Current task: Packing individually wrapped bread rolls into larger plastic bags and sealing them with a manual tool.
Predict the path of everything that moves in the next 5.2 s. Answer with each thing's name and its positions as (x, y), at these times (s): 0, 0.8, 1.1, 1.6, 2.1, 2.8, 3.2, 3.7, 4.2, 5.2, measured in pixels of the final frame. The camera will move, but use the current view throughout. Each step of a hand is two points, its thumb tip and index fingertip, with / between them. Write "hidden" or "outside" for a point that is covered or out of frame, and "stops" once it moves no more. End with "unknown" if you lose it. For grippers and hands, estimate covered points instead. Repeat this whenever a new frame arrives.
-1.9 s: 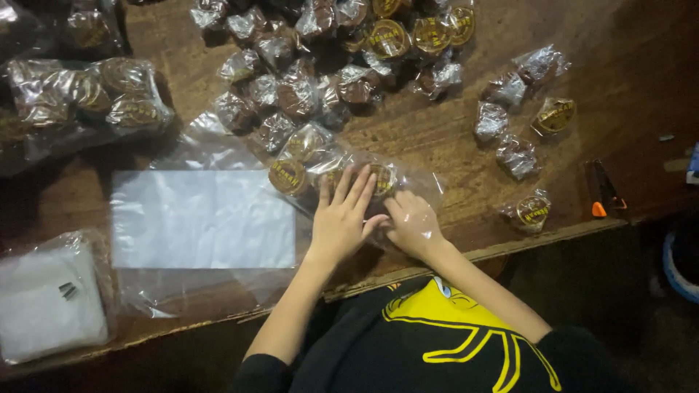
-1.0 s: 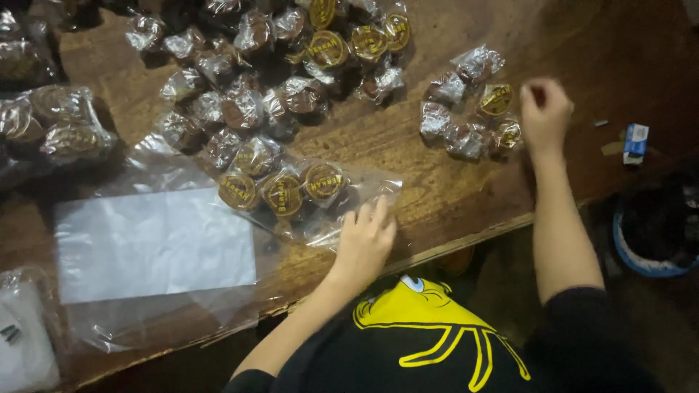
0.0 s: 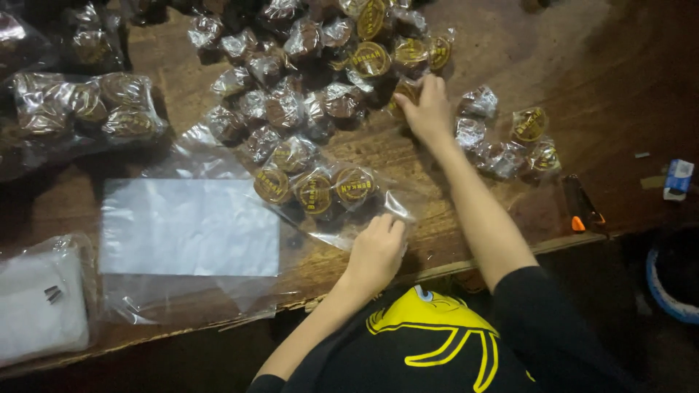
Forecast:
wrapped brown roll: (407, 96) (444, 116) stops
wrapped roll with yellow label: (421, 94) (421, 94) (421, 94) (366, 74) (372, 94) (434, 242) (378, 228) (350, 231) (345, 225) (316, 218)
left hand: (395, 235)/(396, 237) (392, 250)/(419, 223) (396, 245)/(416, 225) (395, 254)/(420, 228) (402, 250)/(413, 241) (391, 244)/(394, 224) (406, 255)/(425, 235) (381, 278)/(375, 278) (378, 260)/(335, 207) (380, 271)/(336, 211)
right hand: (396, 95)/(413, 93) (390, 63)/(378, 30) (395, 123)/(388, 93) (369, 80)/(380, 66) (361, 114)/(377, 78) (425, 206)/(415, 196) (403, 223)/(402, 211) (350, 241)/(369, 246) (356, 273)/(367, 242) (364, 207)/(367, 212)

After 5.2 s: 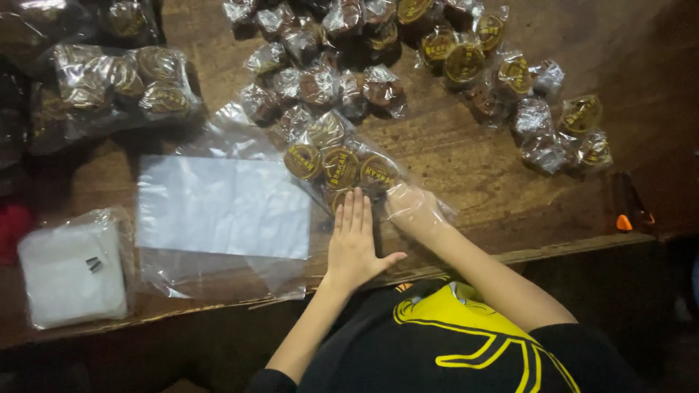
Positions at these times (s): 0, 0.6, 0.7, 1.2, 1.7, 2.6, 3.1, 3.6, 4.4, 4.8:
clear plastic bag filled with rolls: (355, 177) (341, 170) (347, 173) (428, 235) (423, 253) (399, 182) (405, 201) (430, 198) (436, 200) (428, 199)
wrapped roll with yellow label: (345, 204) (351, 200) (364, 203) hidden hidden hidden hidden hidden hidden hidden
left hand: (409, 260)/(367, 198) (372, 244)/(367, 210) (366, 235)/(359, 203) (406, 243)/(400, 204) (412, 240)/(411, 233) (412, 160)/(384, 130) (419, 213)/(410, 192) (409, 180)/(421, 172) (415, 202)/(435, 189) (423, 193)/(424, 183)
right hand: (392, 195)/(396, 200) (402, 198)/(388, 190) (399, 203)/(391, 201) (534, 251)/(561, 198) (465, 206)/(465, 214) (426, 194)/(416, 194) (430, 190)/(414, 191) (455, 186)/(439, 183) (451, 208)/(443, 187) (444, 192)/(452, 166)

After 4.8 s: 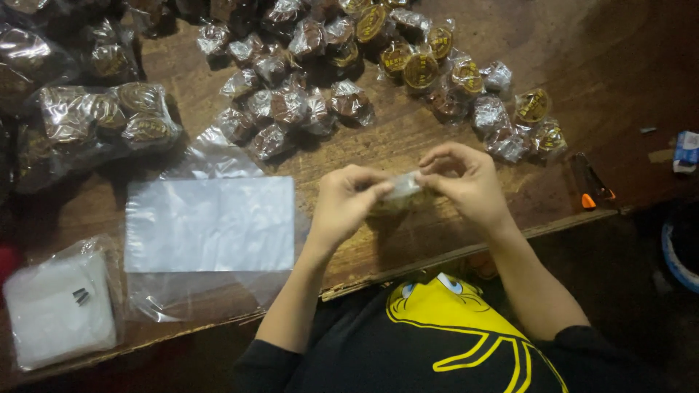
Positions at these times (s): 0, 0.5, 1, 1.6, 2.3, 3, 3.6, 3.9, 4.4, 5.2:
clear plastic bag filled with rolls: (400, 194) (405, 182) (397, 168) (406, 182) (399, 178) (263, 140) hidden hidden hidden hidden
black and orange stapler: (590, 183) (590, 183) (571, 172) (442, 186) (423, 179) (570, 203) (608, 199) (580, 193) (432, 217) (408, 226)
left hand: (394, 189)/(394, 180) (388, 193)/(390, 185) (387, 180)/(380, 185) (405, 201)/(398, 196) (398, 205)/(389, 211) (235, 154)/(216, 151) (313, 234)/(264, 219) (316, 239)/(282, 219) (423, 232)/(423, 211) (407, 232)/(409, 220)
right hand: (414, 187)/(417, 161) (422, 182)/(426, 174) (564, 178)/(582, 169) (417, 179)/(420, 180) (427, 183)/(407, 186) (617, 177)/(584, 186) (594, 203)/(610, 189) (605, 175)/(591, 192) (424, 230)/(423, 217) (410, 229)/(408, 218)

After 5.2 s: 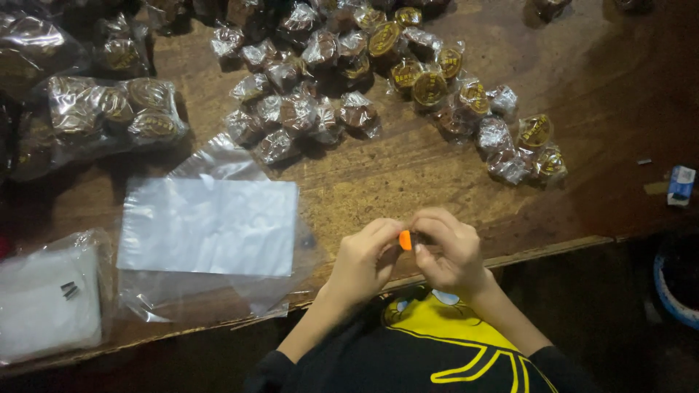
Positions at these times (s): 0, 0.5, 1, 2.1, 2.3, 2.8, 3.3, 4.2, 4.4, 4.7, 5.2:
black and orange stapler: (413, 240) (392, 238) (405, 289) (374, 263) (392, 282) (598, 203) (590, 198) stops
clear plastic bag: hidden hidden hidden hidden hidden (222, 224) (222, 224) (225, 224) (244, 224) (279, 212) (304, 213)
wrapped roll with yellow label: (429, 90) (429, 90) (429, 90) (429, 90) (429, 90) (429, 90) (429, 90) (352, 142) (379, 141) (423, 173) (425, 174)
left hand: (408, 246)/(411, 233) (393, 250)/(399, 232) (402, 321)/(382, 302) (354, 228)/(399, 240) (365, 241)/(407, 265) (303, 251)/(265, 230) (302, 262)/(295, 239) (302, 263)/(304, 254) (318, 223)/(306, 238) (350, 226)/(337, 213) (362, 227)/(339, 236)
right hand: (412, 242)/(410, 231) (397, 247)/(395, 237) (409, 290)/(412, 293) (375, 288)/(359, 250) (377, 306)/(370, 260) (574, 205)/(598, 194) (495, 101)/(506, 79) (349, 147)/(345, 123) (371, 153)/(372, 124) (408, 187)/(411, 173) (407, 183)/(433, 159)

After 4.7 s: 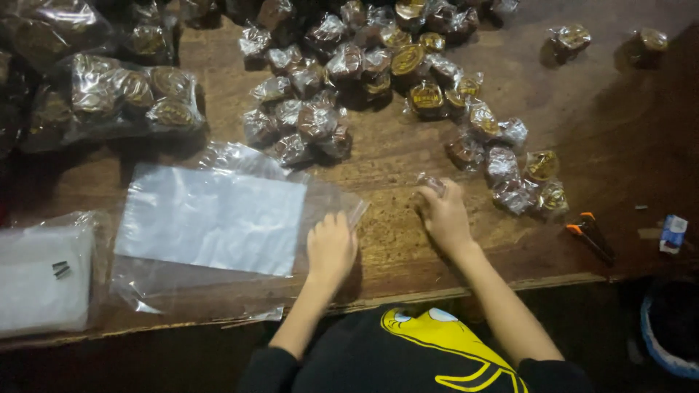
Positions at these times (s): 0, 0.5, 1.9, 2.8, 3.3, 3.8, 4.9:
clear plastic bag: (284, 213) (310, 217) (381, 199) (380, 208) (387, 219) (376, 205) (374, 196)
wrapped roll with yellow label: (430, 192) (435, 193) (395, 206) (371, 212) (381, 203) stops
wrapped roll with yellow label: (483, 119) (483, 119) (483, 119) (472, 124) (437, 163) (477, 199) (426, 210)
left hand: (352, 235)/(341, 221) (366, 238)/(341, 244) (401, 266)/(419, 253) (405, 254)/(382, 213) (376, 164)/(361, 113) (411, 266)/(411, 267) (419, 221)/(415, 189)
right hand: (413, 204)/(419, 190) (414, 199)/(442, 179) (397, 201)/(402, 184) (457, 133)/(483, 95) (445, 151)/(428, 149) (460, 204)/(471, 189) (420, 227)/(448, 205)

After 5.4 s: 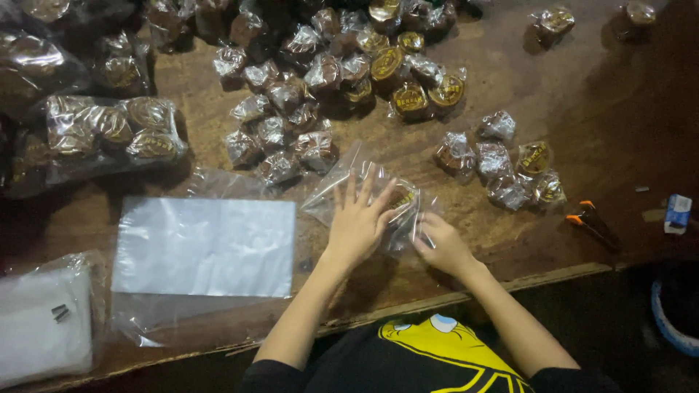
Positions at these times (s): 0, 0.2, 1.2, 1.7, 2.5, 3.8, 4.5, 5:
clear plastic bag: (369, 202) (376, 205) (369, 200) (362, 192) (360, 192) (379, 217) (390, 223) (382, 213)
wrapped roll with yellow label: (361, 237) (361, 237) (361, 237) (361, 237) (361, 237) (338, 211) hidden hidden
wrapped roll with yellow label: (400, 196) (389, 189) (366, 179) (366, 179) (366, 179) (372, 183) (374, 175) (365, 159)
wrapped roll with yellow label: (410, 100) (410, 100) (395, 116) (443, 178) (452, 226) (376, 225) (397, 231) hidden
left hand: (398, 212)/(397, 181) (400, 219)/(398, 187) (258, 170)/(271, 172) (428, 176)/(401, 152) (416, 213)/(417, 213) (427, 306)/(443, 291) (385, 203)/(392, 181) (384, 190)/(388, 168)
right hand: (408, 239)/(412, 234) (401, 227)/(403, 220) (391, 131)/(391, 104) (436, 188)/(453, 159) (454, 209)/(435, 209) (394, 211)/(388, 205) (396, 243)/(401, 235) (379, 218)/(383, 206)

